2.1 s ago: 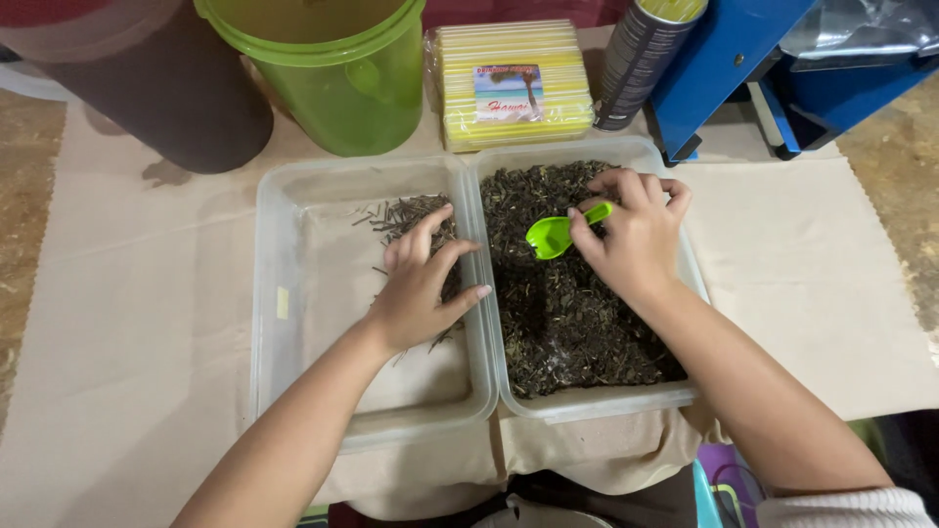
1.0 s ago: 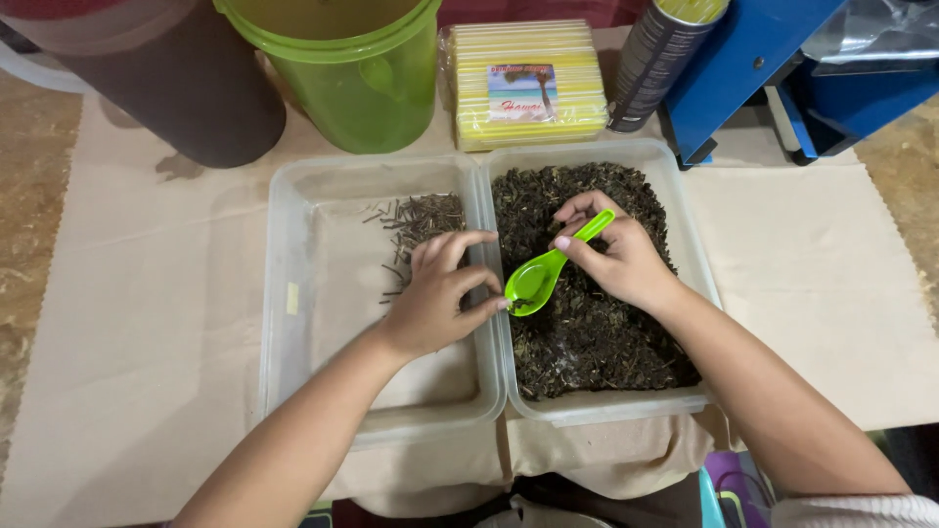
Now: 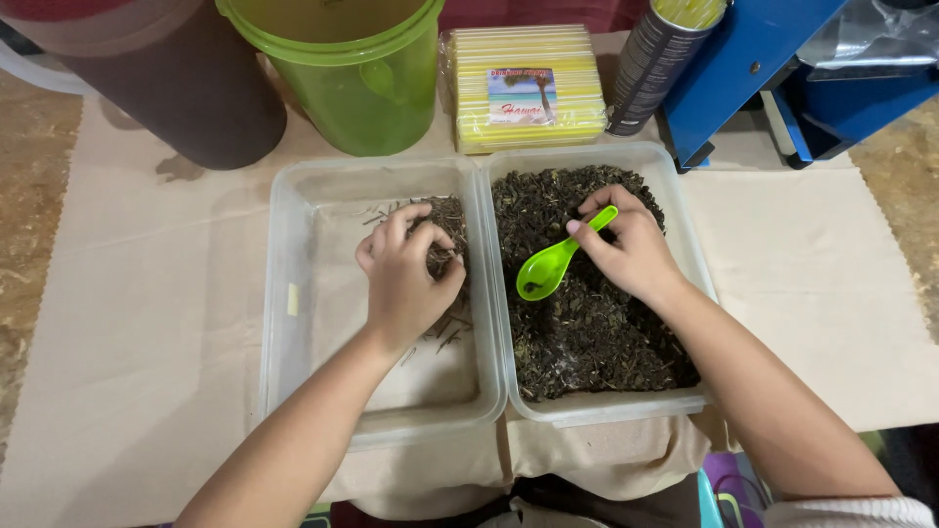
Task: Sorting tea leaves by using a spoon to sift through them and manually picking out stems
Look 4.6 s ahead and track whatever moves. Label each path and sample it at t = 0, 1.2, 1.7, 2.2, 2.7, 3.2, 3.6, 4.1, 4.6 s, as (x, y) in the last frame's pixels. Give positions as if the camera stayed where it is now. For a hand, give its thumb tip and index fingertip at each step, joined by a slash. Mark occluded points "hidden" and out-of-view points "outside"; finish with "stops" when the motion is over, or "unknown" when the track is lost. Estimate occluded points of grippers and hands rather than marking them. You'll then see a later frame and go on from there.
green plastic spoon: (559, 257) (557, 265) (579, 211) (598, 229) (585, 259) (587, 245) (568, 260) (561, 269) (565, 268)
left hand: (453, 266)/(444, 254) (503, 302)/(509, 299) (469, 260)/(462, 260) (462, 259)/(459, 248) (467, 264)/(466, 253) (474, 272)/(471, 257) (504, 303)/(524, 276) (518, 323)/(527, 304) (517, 321)/(526, 303)
right hand: (573, 229)/(581, 234) (578, 227)/(575, 242) (590, 216)/(593, 200) (618, 210)/(645, 234) (592, 229)/(615, 240) (603, 215)/(622, 226) (587, 224)/(588, 236) (576, 235)/(577, 247) (582, 233)/(583, 247)

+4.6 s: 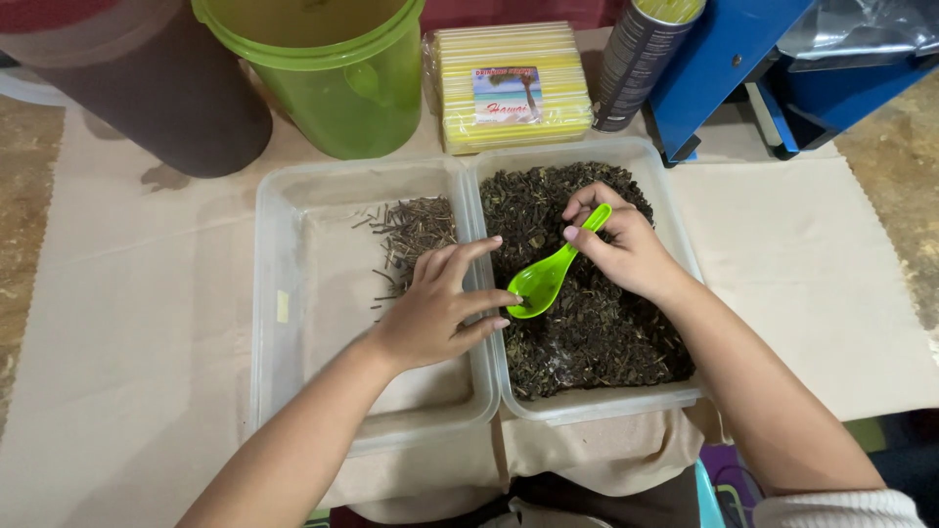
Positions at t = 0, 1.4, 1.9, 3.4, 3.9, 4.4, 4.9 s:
green plastic spoon: (555, 265) (552, 275) (553, 275) (583, 269) (578, 279) (581, 275) (569, 271)
left hand: (506, 320)/(515, 302) (513, 342)/(523, 316) (511, 341)/(520, 314) (435, 248)/(429, 234) (448, 251)/(433, 233) (449, 253)/(435, 235) (456, 261)/(447, 243)
right hand: (570, 230)/(572, 244) (562, 237)/(566, 253) (562, 237)/(567, 253) (591, 248)/(602, 243) (555, 251)/(584, 246) (556, 240)/(589, 237) (552, 237)/(585, 241)

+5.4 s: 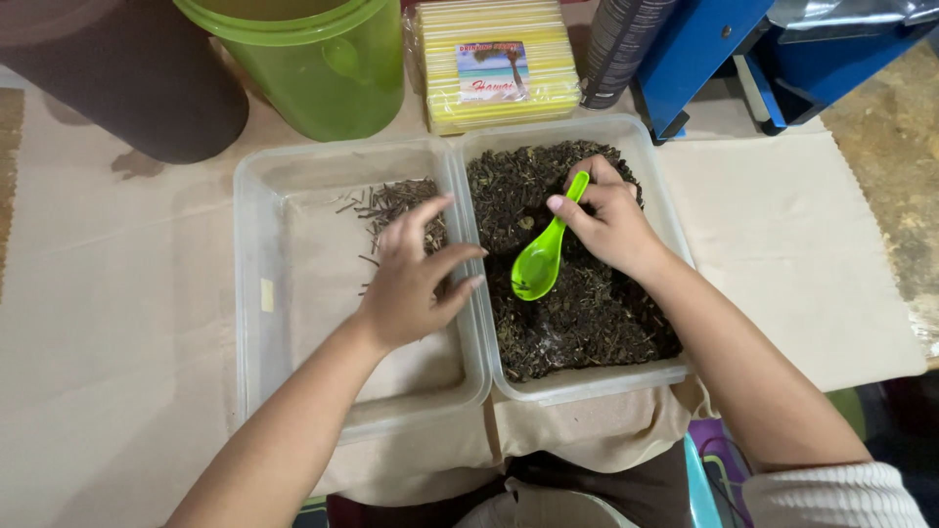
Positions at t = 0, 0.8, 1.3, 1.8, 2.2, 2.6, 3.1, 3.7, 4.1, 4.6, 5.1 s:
green plastic spoon: (546, 245) (535, 254) (533, 259) (535, 258) (533, 257) (542, 226) (528, 235) (558, 230) (559, 235) stops
left hand: (479, 277)/(479, 255) (494, 299)/(499, 285) (490, 298)/(496, 291) (494, 303)/(509, 298) (499, 309)/(507, 301) (477, 272)/(467, 270) (434, 244)/(433, 235) (463, 265)/(461, 247) (466, 269)/(466, 253) stops
right hand: (551, 203)/(569, 219) (548, 209)/(552, 227) (546, 216)/(546, 231) (547, 214)/(546, 231) (547, 212)/(547, 232) (554, 217)/(560, 207) (538, 236)/(538, 221) (562, 215)/(576, 208) (554, 227)/(570, 216) (550, 227)/(569, 220) (564, 205)/(584, 211)

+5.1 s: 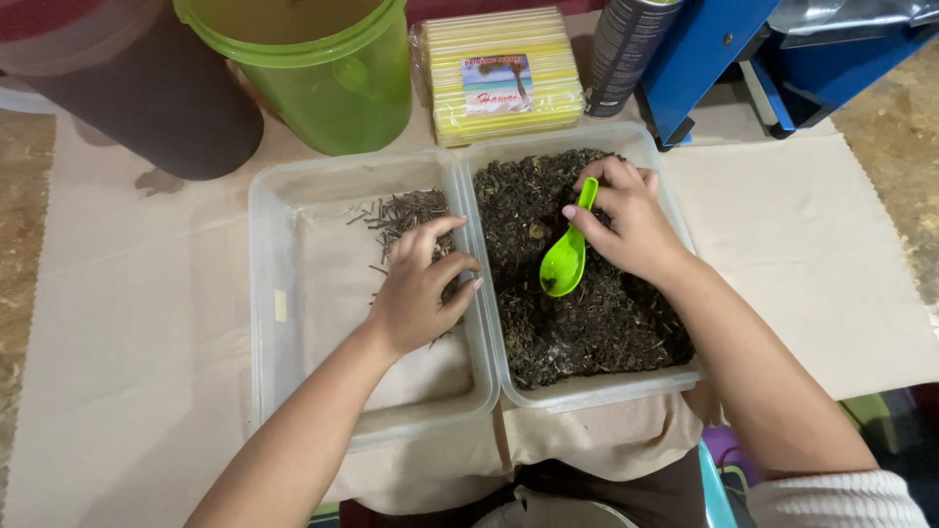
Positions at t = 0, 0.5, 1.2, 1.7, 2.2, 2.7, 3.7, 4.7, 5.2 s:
green plastic spoon: (569, 246) (552, 248) (551, 258) (549, 257) (560, 199) (550, 210) (545, 242) (561, 230) (558, 230)
left hand: (473, 283)/(475, 267) (507, 304)/(513, 289) (516, 314)/(533, 294) (518, 315)/(521, 305) (466, 246)/(457, 247) (459, 250)/(447, 224) (498, 251)/(487, 218) (511, 272)/(513, 254) (523, 281)/(523, 273)
right hand: (568, 214)/(589, 219) (557, 210)/(564, 227) (555, 213)/(554, 233) (553, 216)/(552, 233) (573, 187)/(575, 178) (558, 216)/(556, 208) (549, 222)/(571, 226) (573, 206)/(576, 209) (570, 202)/(570, 206)

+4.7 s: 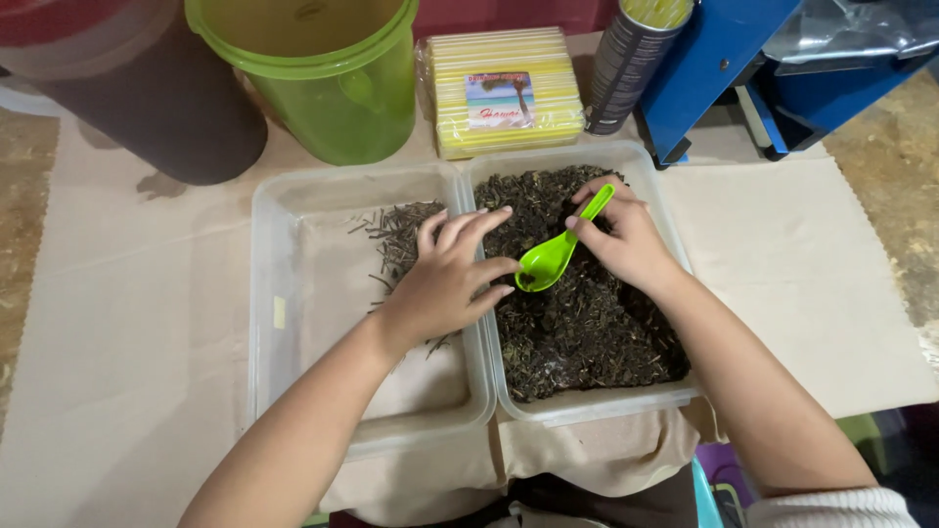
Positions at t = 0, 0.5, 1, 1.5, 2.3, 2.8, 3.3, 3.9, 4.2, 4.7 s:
green plastic spoon: (559, 246) (556, 246) (554, 209) (551, 214) (558, 248) (542, 251) (550, 249) (543, 252) (550, 247) (555, 243)
left hand: (509, 287)/(512, 269) (521, 296)/(521, 288) (476, 235)/(461, 242) (448, 237)/(443, 219) (486, 257)/(483, 242) (483, 254)/(480, 239) (482, 251)/(484, 241) (492, 260)/(493, 250) (492, 260)/(492, 252) (505, 284)/(512, 276)
right hand: (571, 223)/(574, 225) (568, 219)/(568, 223) (568, 211)/(567, 196) (564, 225)/(560, 208) (567, 232)/(579, 234) (556, 240)/(570, 247) (564, 233)/(578, 232) (555, 239)/(565, 238) (564, 231)/(568, 232) (573, 224)/(569, 224)

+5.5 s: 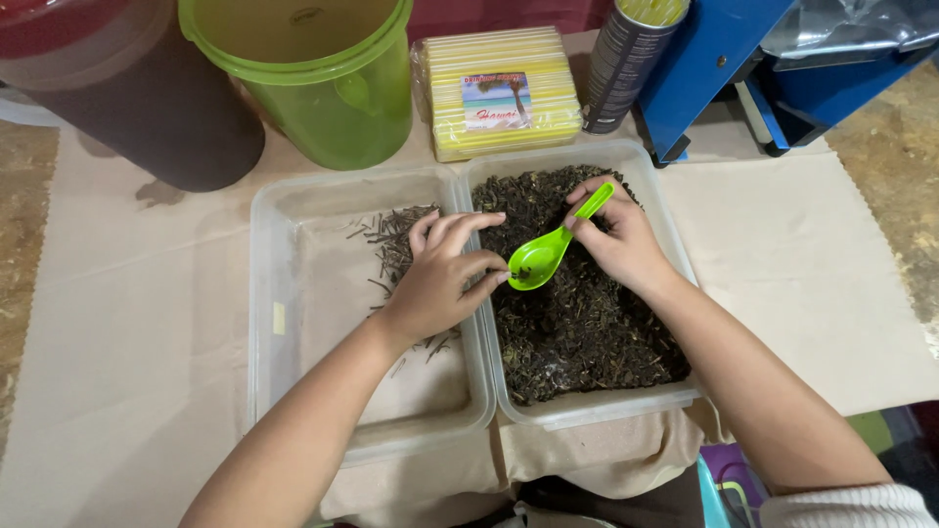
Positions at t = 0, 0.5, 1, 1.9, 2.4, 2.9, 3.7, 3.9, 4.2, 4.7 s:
green plastic spoon: (555, 243) (555, 239) (541, 230) (528, 244) (531, 241) (533, 243) (548, 242) (548, 240) (546, 202) (550, 255)
left hand: (504, 272)/(504, 270) (498, 272)/(503, 270) (494, 254)/(495, 242) (486, 253)/(489, 244) (482, 257)/(489, 247) (484, 259)/(491, 253) (504, 287)/(507, 277) (506, 284)/(509, 279) (497, 261)/(500, 255) (418, 231)/(437, 215)
right hand: (571, 220)/(565, 222) (572, 218)/(567, 217) (557, 226)/(557, 217) (542, 230)/(558, 238) (549, 226)/(564, 230) (549, 230)/(560, 232) (565, 221)/(566, 225) (566, 218)/(567, 222) (566, 208)/(563, 193) (556, 270)/(558, 263)

